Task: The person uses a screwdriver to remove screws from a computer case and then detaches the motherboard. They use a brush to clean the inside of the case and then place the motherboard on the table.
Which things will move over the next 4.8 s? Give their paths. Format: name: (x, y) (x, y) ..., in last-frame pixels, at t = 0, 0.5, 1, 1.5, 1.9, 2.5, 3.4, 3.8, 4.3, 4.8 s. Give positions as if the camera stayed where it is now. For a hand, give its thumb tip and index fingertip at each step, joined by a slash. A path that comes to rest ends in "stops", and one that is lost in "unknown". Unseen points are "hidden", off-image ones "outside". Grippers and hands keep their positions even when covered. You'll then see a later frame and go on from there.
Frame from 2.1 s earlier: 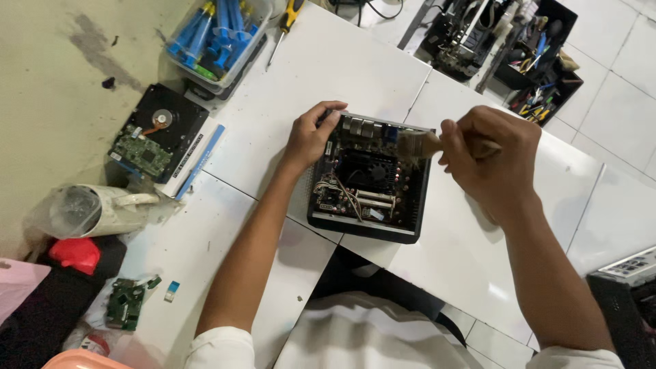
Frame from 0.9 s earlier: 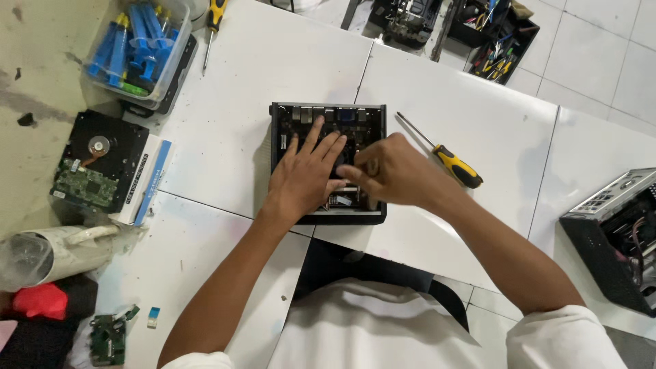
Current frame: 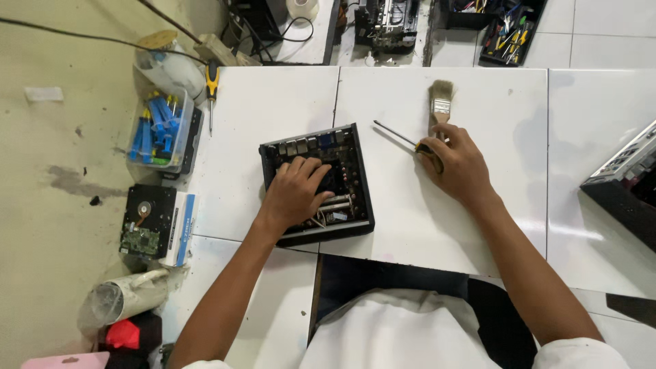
open black mini computer case with beige label: (318, 184) (328, 193) (332, 197) (331, 190) (332, 189) (319, 197) (382, 182) (434, 171) (486, 164) (552, 181)
open black mini computer case with red cables: (627, 184) (627, 184) (627, 184) (627, 184) (627, 184) (627, 184) (627, 184) (627, 184) outside outside
wooden-handled paintbrush: (440, 115) (454, 113) (453, 113) (456, 114) (458, 115) (450, 112) (505, 120) outside outside outside
yellow and black screwdriver: (418, 148) (420, 147) (419, 147) (420, 149) (421, 149) (420, 147) (458, 140) (599, 211) (621, 208) outside
left hand: (329, 193)/(326, 167) (334, 202)/(332, 172) (330, 223)/(342, 211) (325, 209)/(324, 166) (331, 208)/(326, 157) (310, 221)/(329, 180) (407, 229)/(377, 161) (431, 184)/(431, 149) (463, 237)/(476, 209) (508, 244)/(522, 207)
right hand: (426, 153)/(427, 142) (428, 159)/(428, 144) (429, 159)/(428, 144) (429, 161)/(428, 145) (429, 162)/(428, 145) (426, 161)/(427, 144) (463, 158)/(477, 143) (615, 219)/(631, 213) (635, 230)/outside outside

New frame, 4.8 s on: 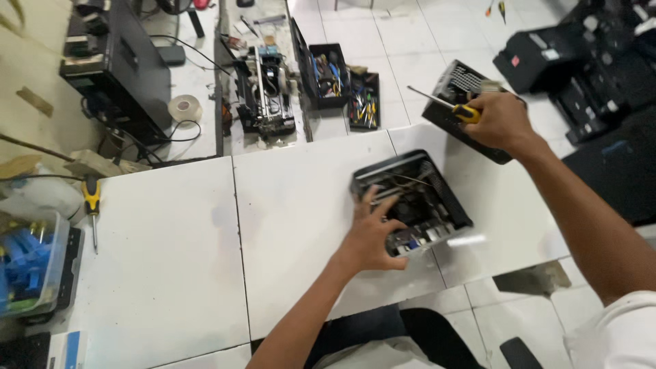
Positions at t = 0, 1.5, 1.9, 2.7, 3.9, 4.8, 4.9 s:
open black mini computer case with beige label: (412, 203) (371, 225) stops
open black mini computer case with red cables: (472, 111) (256, 241) (268, 237) (256, 241) (259, 242) stops
wooden-handled paintbrush: (490, 90) (264, 226) (195, 277) stops
yellow and black screwdriver: (457, 109) (335, 224) (337, 233) (242, 215) (183, 211) (202, 214) (199, 213)
left hand: (405, 262)/(404, 229) (263, 274)/(266, 238) (222, 219)/(221, 209) (215, 242)/(214, 211) (208, 222)/(209, 214) (218, 221)/(217, 213) (220, 218)/(218, 210)
right hand: (464, 127)/(465, 114) (339, 242)/(330, 217) (360, 249)/(333, 226) (243, 218)/(237, 211) (176, 217)/(167, 206) (194, 201)/(208, 193) (196, 215)/(193, 206)

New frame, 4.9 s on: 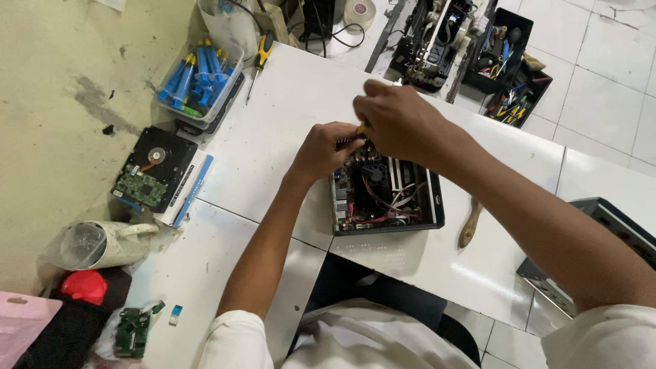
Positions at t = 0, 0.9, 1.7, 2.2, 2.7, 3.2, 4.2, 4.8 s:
yellow and black screwdriver: (364, 128) (354, 125) (370, 144) (336, 121) (349, 113) (352, 119) (355, 119) (361, 125)
left hand: (365, 142)/(369, 134) (362, 146)/(355, 136) (371, 148)/(364, 131) (355, 139)/(349, 137) (352, 132)/(349, 135) (355, 135)/(354, 130) (362, 135)/(355, 131) (368, 141)/(363, 126)
right hand: (362, 128)/(362, 119) (353, 126)/(348, 113) (364, 130)/(358, 114) (347, 115)/(341, 91) (343, 111)/(340, 85) (352, 108)/(350, 83) (348, 111)/(353, 90) (355, 110)/(361, 112)

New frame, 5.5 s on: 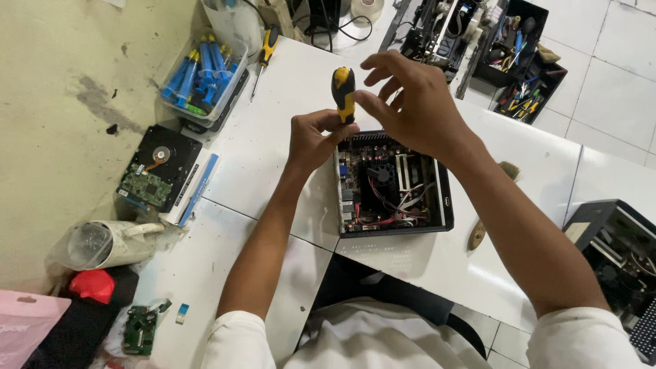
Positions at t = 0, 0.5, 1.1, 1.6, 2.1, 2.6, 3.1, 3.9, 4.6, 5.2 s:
open black mini computer case with red cables: (394, 183) (394, 183) (394, 183) (394, 183) (397, 186) (391, 175) (387, 192) (379, 193) (364, 183) (365, 185)
yellow and black screwdriver: (346, 113) (280, 71) (294, 117) (385, 195) (380, 182) (431, 184) (460, 148) (472, 143) (478, 187) (432, 110)
left hand: (358, 127)/(353, 119) (301, 86)/(295, 84) (306, 138)/(299, 131) (379, 208)/(372, 207) (369, 263)/(375, 196) (353, 213)/(375, 205) (404, 244)/(394, 209) (418, 176)/(429, 178) (396, 147)/(387, 151) (375, 170)/(390, 153)
right hand: (357, 96)/(365, 70) (296, 115)/(307, 133) (286, 115)/(281, 95) (371, 205)/(381, 182) (375, 196)/(378, 168) (433, 195)/(447, 161) (471, 149)/(501, 130) (482, 143)/(516, 128) (493, 202)/(536, 184) (435, 115)/(465, 94)

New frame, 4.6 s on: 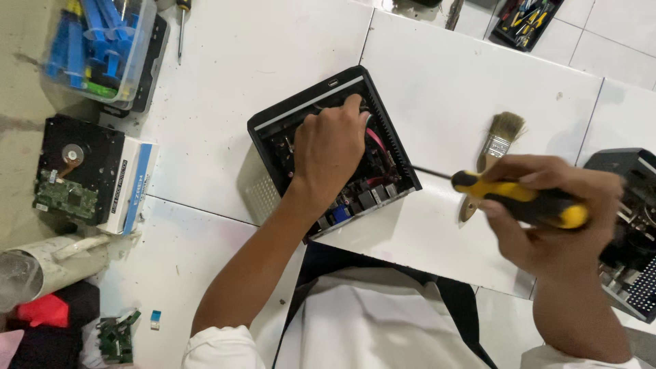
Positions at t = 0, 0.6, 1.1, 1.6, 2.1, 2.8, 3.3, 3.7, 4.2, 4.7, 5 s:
open black mini computer case with red cables: (336, 154) (337, 154) (336, 155) (336, 154) (335, 163) (339, 169) (338, 167) (339, 169) (338, 170) stops
yellow and black screwdriver: (466, 182) (403, 76) (374, 59) (380, 53) (382, 50) (375, 78) (366, 78) (374, 75) (364, 87) (367, 80) (366, 73)
left hand: (365, 117)/(354, 123) (343, 147)/(359, 124) (348, 149)/(358, 122) (343, 146)/(358, 124) (362, 96)/(362, 35) (382, 88)/(376, 91) (383, 90)/(378, 80) (381, 84)/(380, 77) (373, 91)/(369, 95) (378, 93)/(376, 79) (377, 96)/(375, 74)
right hand: (485, 202)/(545, 181) (407, 83)/(449, 49) (360, 71)/(385, 35) (360, 61)/(392, 28) (357, 43)/(392, 25) (358, 103)/(340, 30) (397, 71)/(366, 50) (373, 75)/(368, 57) (377, 88)/(359, 89) (368, 71)/(376, 50) (363, 83)/(371, 68)

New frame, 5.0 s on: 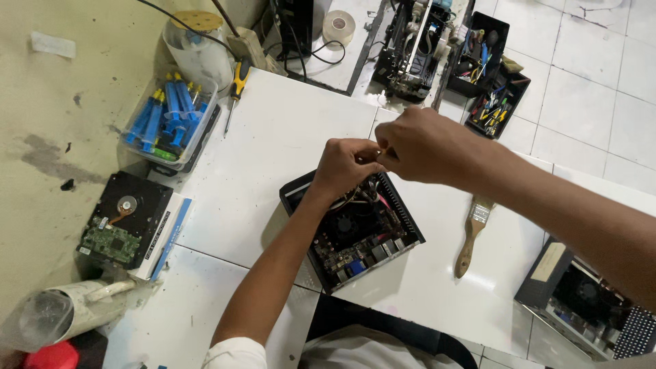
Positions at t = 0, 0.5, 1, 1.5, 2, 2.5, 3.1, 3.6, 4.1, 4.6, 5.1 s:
open black mini computer case with red cables: (353, 225) (355, 223) (354, 225) (350, 220) (350, 220) (364, 221) (379, 216) (385, 212) stops
yellow and black screwdriver: (383, 152) (387, 151) (394, 139) (347, 158) (387, 165) (380, 191) (401, 197) (410, 181) (408, 206) (417, 215) (425, 220)
left hand: (387, 167)/(387, 152) (384, 163)/(383, 153) (369, 166)/(375, 149) (255, 187)/(249, 181) (156, 207)/(161, 197) (344, 274)/(357, 263) (397, 282)/(401, 276) (246, 241)/(200, 231) (237, 176)/(188, 164) (240, 169)/(191, 163) (300, 223)/(261, 197)
right hand: (382, 158)/(387, 148) (395, 157)/(388, 148) (415, 142)/(397, 128) (359, 164)/(351, 145) (409, 170)/(403, 140) (389, 190)/(392, 163) (406, 200)/(412, 172) (417, 180)/(422, 159) (419, 208)/(421, 180) (420, 220)/(426, 193) (435, 219)/(439, 195)

